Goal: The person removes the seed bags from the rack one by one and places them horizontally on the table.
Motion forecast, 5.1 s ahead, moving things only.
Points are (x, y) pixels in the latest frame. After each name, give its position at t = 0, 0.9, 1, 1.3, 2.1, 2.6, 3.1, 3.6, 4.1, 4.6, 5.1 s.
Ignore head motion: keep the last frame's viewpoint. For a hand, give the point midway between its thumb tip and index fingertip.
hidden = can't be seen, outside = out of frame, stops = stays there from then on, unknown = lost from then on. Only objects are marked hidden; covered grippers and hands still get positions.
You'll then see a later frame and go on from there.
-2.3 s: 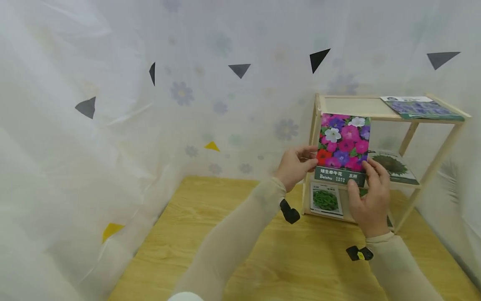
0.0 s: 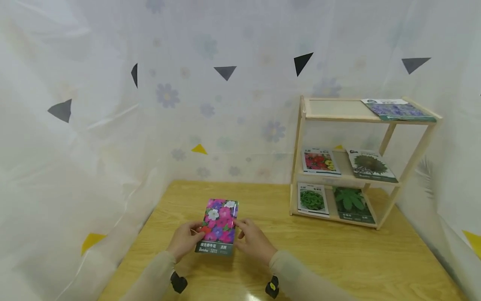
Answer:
pink petunia seed bag: (219, 226) (198, 229) (196, 230) (192, 232) (188, 237) stops
left hand: (207, 229) (187, 235) (185, 236) (180, 237) (176, 244) stops
right hand: (235, 231) (211, 238) (208, 239) (202, 241) (195, 253) stops

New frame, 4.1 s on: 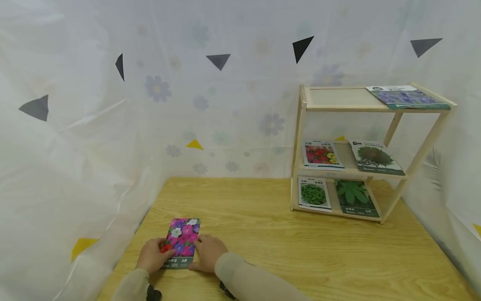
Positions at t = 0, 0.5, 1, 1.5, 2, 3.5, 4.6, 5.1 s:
left hand: (173, 246) (172, 246) (172, 247) (172, 246) (172, 245) (194, 220) (277, 186) (317, 162)
right hand: (192, 256) (192, 256) (192, 256) (193, 255) (194, 255) (248, 228) (359, 177) (420, 127)

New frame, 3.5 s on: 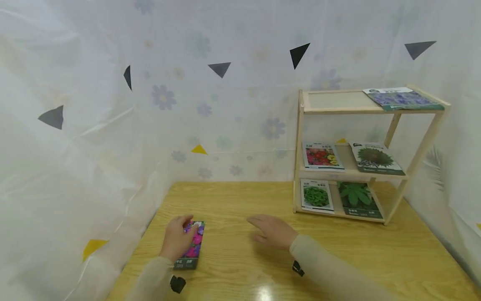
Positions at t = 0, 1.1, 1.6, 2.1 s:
left hand: (199, 221) (277, 186) (314, 162) (341, 138)
right hand: (251, 229) (356, 177) (413, 127) unknown

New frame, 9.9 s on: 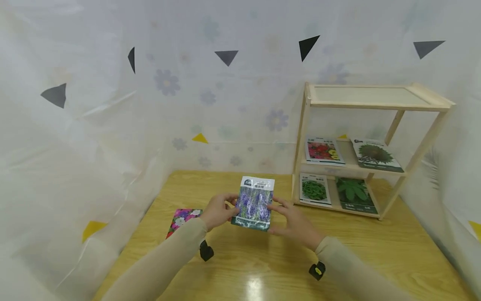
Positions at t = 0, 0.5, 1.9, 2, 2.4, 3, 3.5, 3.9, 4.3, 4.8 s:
purple lavender seed bag: (254, 203) (242, 219) (226, 234) (225, 234) (222, 232) (219, 232) (217, 231) stops
left hand: (243, 202) (231, 218) (225, 244) (224, 244) (220, 243) (216, 242) (215, 242) (215, 242) (218, 240) (237, 244)
right hand: (270, 218) (255, 232) (235, 246) (234, 246) (230, 244) (226, 243) unknown

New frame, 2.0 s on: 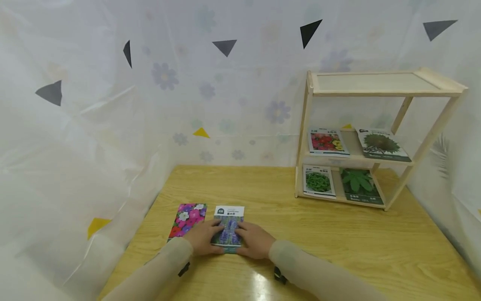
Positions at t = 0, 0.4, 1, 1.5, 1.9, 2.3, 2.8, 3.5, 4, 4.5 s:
purple lavender seed bag: (228, 229) (224, 227) (221, 227) (220, 227) stops
left hand: (227, 239) (223, 238) (220, 237) (218, 237) (219, 236) (221, 235) (240, 238) (276, 229) (294, 205) (320, 181)

